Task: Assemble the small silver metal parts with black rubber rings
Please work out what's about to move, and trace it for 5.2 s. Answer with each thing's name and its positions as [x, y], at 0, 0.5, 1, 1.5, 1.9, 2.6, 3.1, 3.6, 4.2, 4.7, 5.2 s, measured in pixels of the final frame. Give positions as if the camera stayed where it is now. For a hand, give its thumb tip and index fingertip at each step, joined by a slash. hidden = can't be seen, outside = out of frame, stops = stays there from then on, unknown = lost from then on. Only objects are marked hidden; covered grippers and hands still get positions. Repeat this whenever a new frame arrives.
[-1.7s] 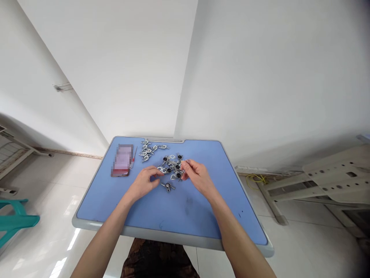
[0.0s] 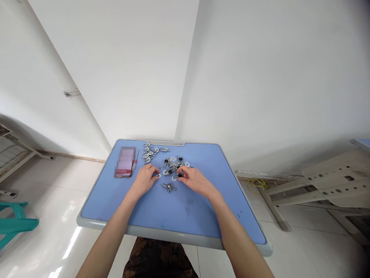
silver pronged metal part with black ring: [169, 187] [169, 187] [169, 187] [169, 187] [169, 187] [169, 187] [169, 187] [170, 186] [169, 188] [169, 194] [168, 194]
small silver metal frame plate: [158, 175] [163, 174] [168, 177] [166, 178] [168, 182] [170, 183] [169, 185] [169, 185] [168, 187] [168, 194] [167, 194]
left hand: [157, 177]/[159, 175] [164, 173]/[159, 174] [169, 177]/[168, 180] [167, 180]/[167, 182] [167, 181]/[169, 183] [166, 183]/[170, 184] [164, 190]/[169, 182] [168, 187]/[170, 184] [167, 189]/[171, 187] [167, 193]/[170, 196] [165, 195]/[168, 191]
right hand: [180, 178]/[178, 175] [176, 175]/[175, 176] [174, 176]/[176, 180] [178, 191]/[179, 194] [177, 190]/[180, 194] [173, 183]/[175, 186] [176, 181]/[178, 184] [178, 187]/[179, 190] [177, 191]/[177, 193] [178, 197]/[179, 200] [180, 195]/[180, 196]

